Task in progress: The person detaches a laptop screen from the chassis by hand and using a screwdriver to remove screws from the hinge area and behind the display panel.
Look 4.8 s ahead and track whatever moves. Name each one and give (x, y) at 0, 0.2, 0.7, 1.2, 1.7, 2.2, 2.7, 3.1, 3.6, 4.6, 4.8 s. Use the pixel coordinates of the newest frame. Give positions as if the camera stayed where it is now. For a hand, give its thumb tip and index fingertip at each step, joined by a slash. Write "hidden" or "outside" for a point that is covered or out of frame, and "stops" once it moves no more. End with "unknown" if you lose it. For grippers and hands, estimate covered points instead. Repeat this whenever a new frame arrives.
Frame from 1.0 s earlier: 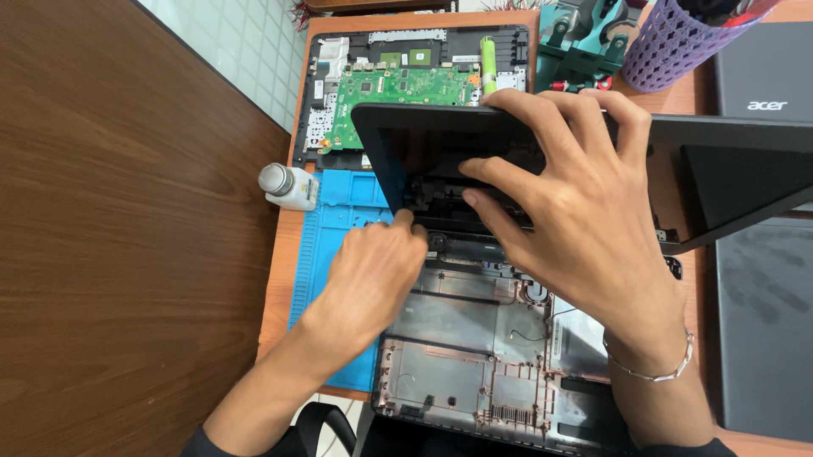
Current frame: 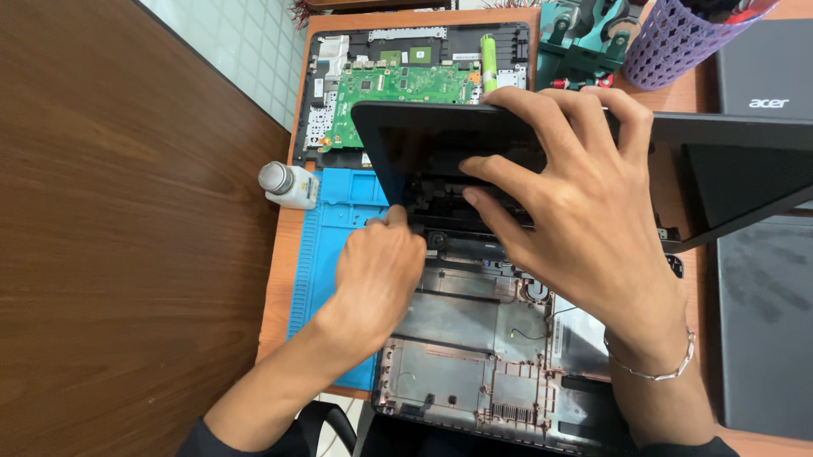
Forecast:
left hand: (389, 274)/(396, 261) (399, 267)/(402, 264) (402, 268)/(403, 266) (402, 261)/(402, 263) (382, 253)/(384, 255) (385, 251)/(385, 253) (385, 253)/(388, 254) (385, 257)/(394, 253) (403, 244)/(402, 252) (395, 245)/(403, 238) (398, 246)/(398, 248)

